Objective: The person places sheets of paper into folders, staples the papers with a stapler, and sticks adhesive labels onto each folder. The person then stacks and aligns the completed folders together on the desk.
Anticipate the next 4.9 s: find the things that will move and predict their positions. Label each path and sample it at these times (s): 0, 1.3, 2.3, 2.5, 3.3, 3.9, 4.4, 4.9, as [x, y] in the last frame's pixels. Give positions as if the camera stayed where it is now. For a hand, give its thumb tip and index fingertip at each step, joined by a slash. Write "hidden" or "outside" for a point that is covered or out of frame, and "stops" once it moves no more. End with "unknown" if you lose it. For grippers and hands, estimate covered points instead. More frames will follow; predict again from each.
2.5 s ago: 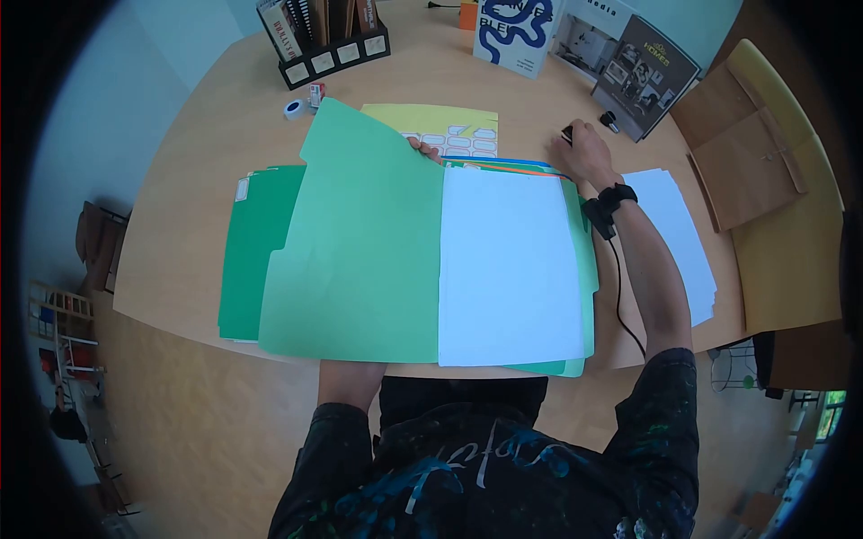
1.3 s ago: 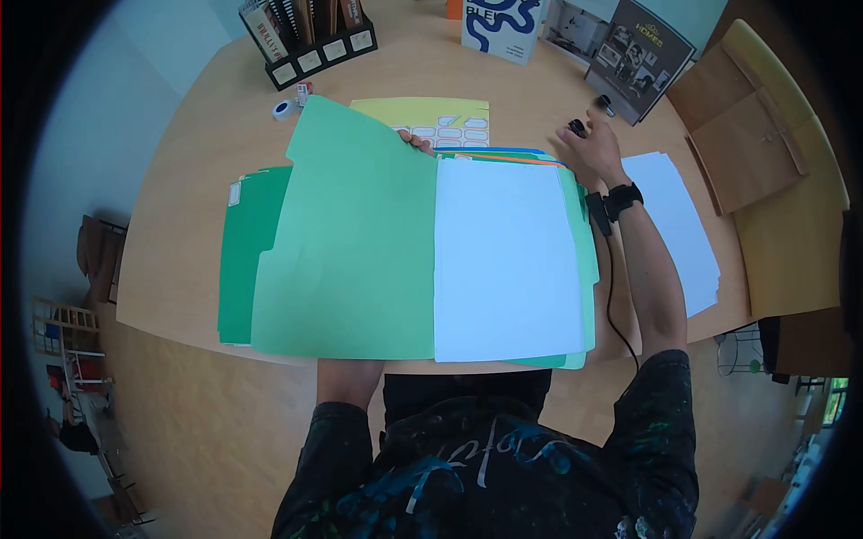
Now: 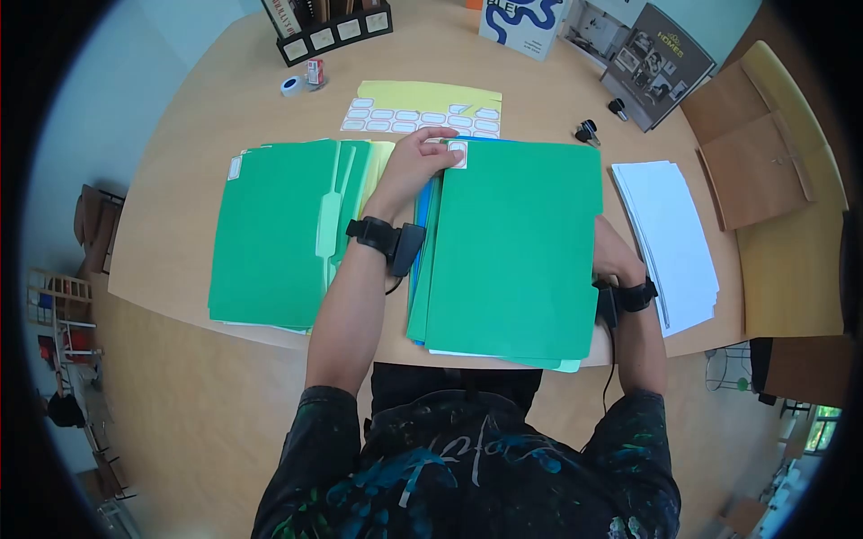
green labeled folder: [515, 251] [506, 248] [505, 248] [508, 251] [283, 222] [241, 236] stops
green labeled folder: hidden hidden hidden hidden [499, 255] [495, 253] [506, 258] [522, 252]
left hand: [464, 154]/[457, 136] [462, 154]/[461, 138] [461, 148]/[455, 137] [469, 155]/[463, 136] [226, 174]/[222, 163] [402, 119]/[394, 113] [468, 147]/[464, 144] [474, 142]/[477, 140]
right hand: [550, 241]/[555, 217] [486, 139]/[486, 114] [565, 170]/[566, 164] [573, 166]/[566, 166] [573, 183]/[585, 165] [573, 181]/[575, 181] [587, 167]/[576, 184] [584, 174]/[577, 193]

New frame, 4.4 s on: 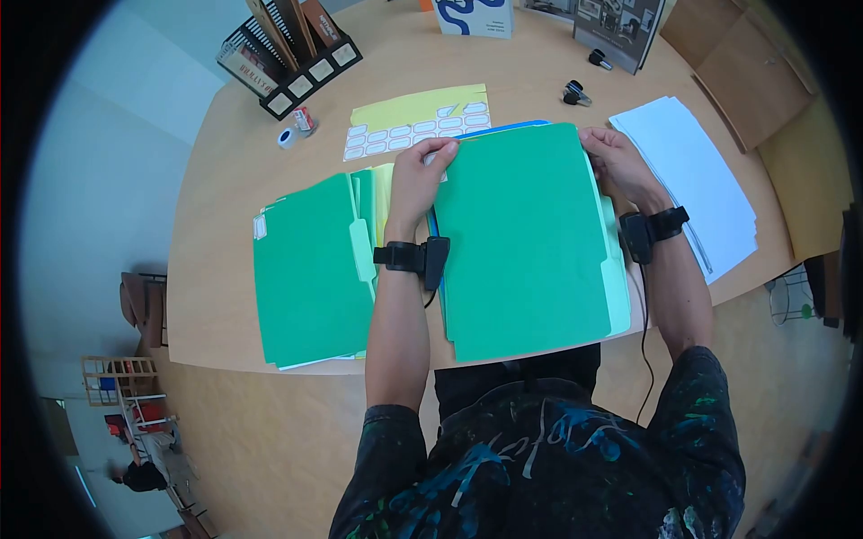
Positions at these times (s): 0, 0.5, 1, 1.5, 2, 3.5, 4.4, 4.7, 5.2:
green labeled folder: [526, 243] [540, 233] [453, 252] [455, 253] [458, 252] [456, 250] stops
white sheet of paper: [699, 186] [699, 186] [702, 188] [701, 181] [590, 106] [529, 242] stops
small black stapler: [576, 94] [576, 94] [576, 94] [576, 94] [576, 94] [576, 94] [533, 82] [458, 141] [573, 88]
left hand: [457, 146]/[455, 144] [457, 142]/[462, 138] [404, 143]/[412, 146] [413, 149]/[423, 145] [404, 156]/[412, 149] [424, 152]/[427, 145] [434, 143]/[434, 133] [433, 142]/[432, 130] [445, 141]/[443, 128]
right hand: [579, 129]/[575, 149] [580, 137]/[579, 158] [628, 115]/[635, 113] [646, 125]/[650, 138] [610, 130]/[610, 125] [557, 236]/[538, 176] [518, 99]/[534, 87] [455, 163]/[460, 131] [553, 95]/[572, 86]

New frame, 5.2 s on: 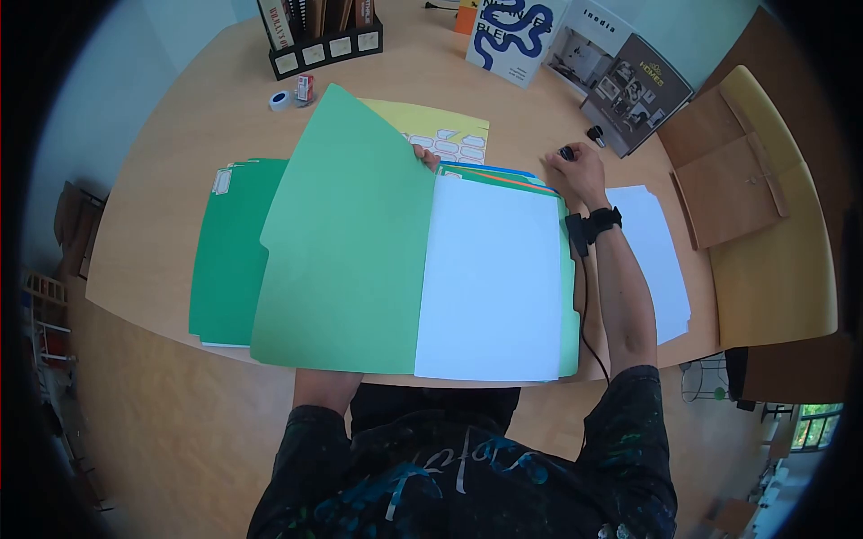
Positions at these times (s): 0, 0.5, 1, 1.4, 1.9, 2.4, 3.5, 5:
green labeled folder: [419, 265] [419, 270] [418, 268] [511, 280] [507, 279] [500, 272] [494, 283] [272, 233]
left hand: [449, 164]/[447, 150] [453, 169]/[449, 154] [459, 172]/[453, 154] [462, 185]/[452, 148] [455, 189]/[452, 172] [453, 184]/[449, 163] [456, 179]/[453, 161] [231, 174]/[217, 165]
right hand: [548, 154]/[566, 152] [558, 197]/[557, 179] [537, 256]/[530, 226] [551, 240]/[554, 214] [573, 202]/[570, 192] [483, 155]/[479, 141] [535, 173]/[531, 172] [562, 187]/[553, 192]

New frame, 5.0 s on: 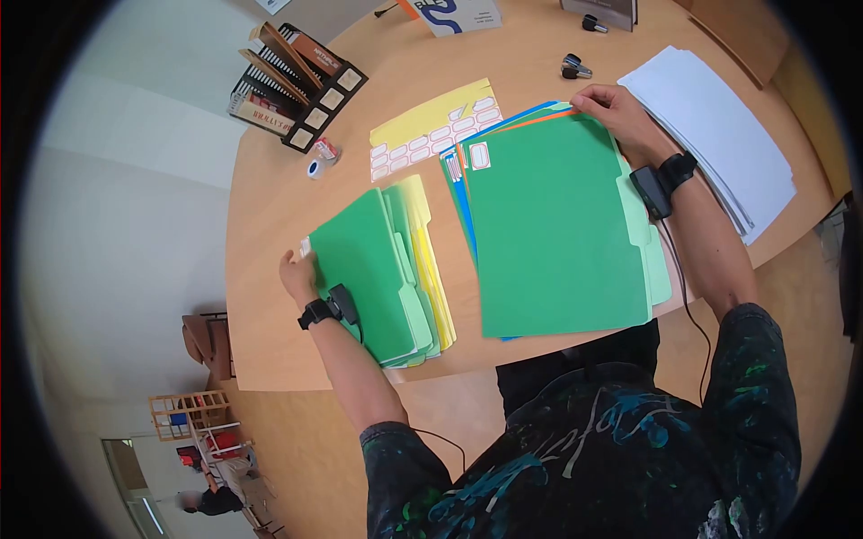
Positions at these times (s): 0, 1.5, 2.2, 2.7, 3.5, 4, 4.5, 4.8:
green labeled folder: [361, 276] [321, 301] stops
green labeled folder: [558, 229] [559, 219] [572, 226] [487, 252] [486, 244] [489, 240] stops
white sheet of paper: [715, 140] [715, 140] [715, 140] [723, 133] [515, 190] [548, 213] [558, 217] [560, 216]
left hand: [309, 247]/[296, 246] [456, 147]/[450, 140] [475, 148]/[474, 144] [408, 159]/[416, 157] [395, 178]/[406, 171] [392, 179]/[405, 171] [394, 174]/[408, 168] [396, 173]/[410, 166]
right hand: [576, 100]/[575, 109] [588, 98]/[577, 90] [586, 114]/[581, 105] [636, 96]/[655, 102] [600, 216]/[591, 208] [592, 224]/[555, 159] [594, 221]/[556, 158] [588, 215]/[555, 152]

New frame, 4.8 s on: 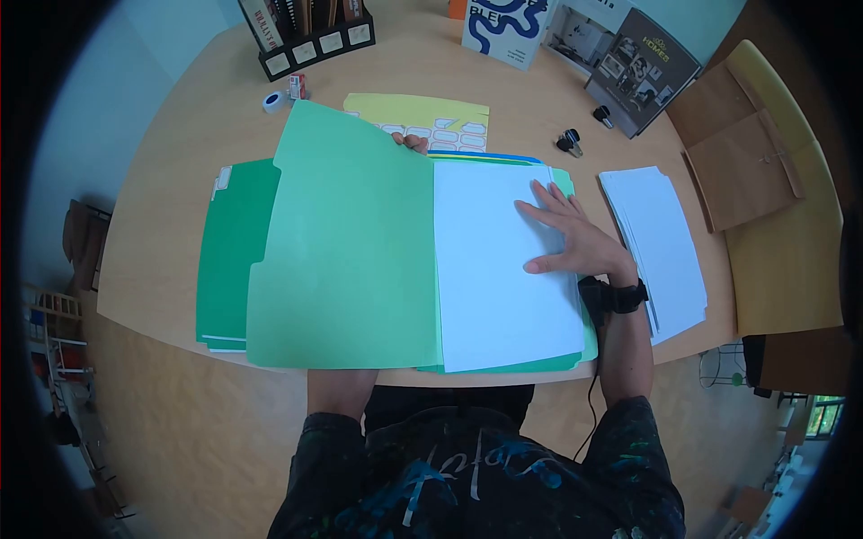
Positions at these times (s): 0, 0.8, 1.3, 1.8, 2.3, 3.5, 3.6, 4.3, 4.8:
green labeled folder: [427, 259] [428, 258] [427, 256] [430, 258] [429, 259] [531, 261] [523, 268] [511, 266] [507, 273]
small black stapler: [569, 141] [569, 141] [562, 129] [481, 125] [575, 138] stops
left hand: [364, 148]/[383, 149] [373, 145]/[394, 148] [369, 148]/[396, 145] [376, 141]/[399, 143] [377, 143]/[393, 145] [463, 163]/[457, 147] [462, 172]/[456, 153] [457, 180]/[452, 151] [451, 159]/[452, 146]
right hand: [530, 273]/[523, 205] [567, 190]/[581, 149] [546, 137]/[565, 132] [471, 149]/[480, 128] [557, 142]/[571, 133] [558, 245]/[557, 210] [557, 250]/[555, 222] [486, 146]/[482, 127] [467, 162]/[469, 150]

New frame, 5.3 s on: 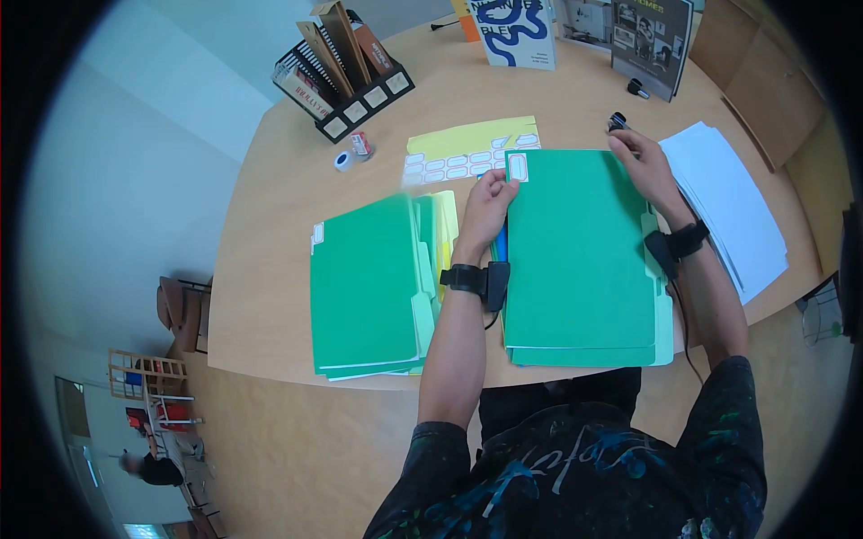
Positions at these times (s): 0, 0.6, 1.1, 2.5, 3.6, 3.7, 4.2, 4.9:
green labeled folder: [583, 251] [534, 171] [367, 284] [381, 279] stops
green labeled folder: hidden [599, 312] [599, 312] [580, 267] [587, 273] [588, 274] [588, 266] [519, 275]
left hand: [519, 182]/[518, 174] [374, 164]/[355, 149] [298, 255]/[295, 246] [511, 193]/[495, 175] [527, 190]/[527, 179] [527, 187]/[525, 175] [506, 177]/[514, 183] [488, 177]/[503, 185]
right hand: [612, 142]/[610, 140] [637, 150]/[624, 154] [627, 160]/[622, 156] [615, 181]/[614, 159] [623, 161]/[615, 173] [624, 162]/[616, 173] [647, 153]/[642, 161] [689, 155]/[696, 153]

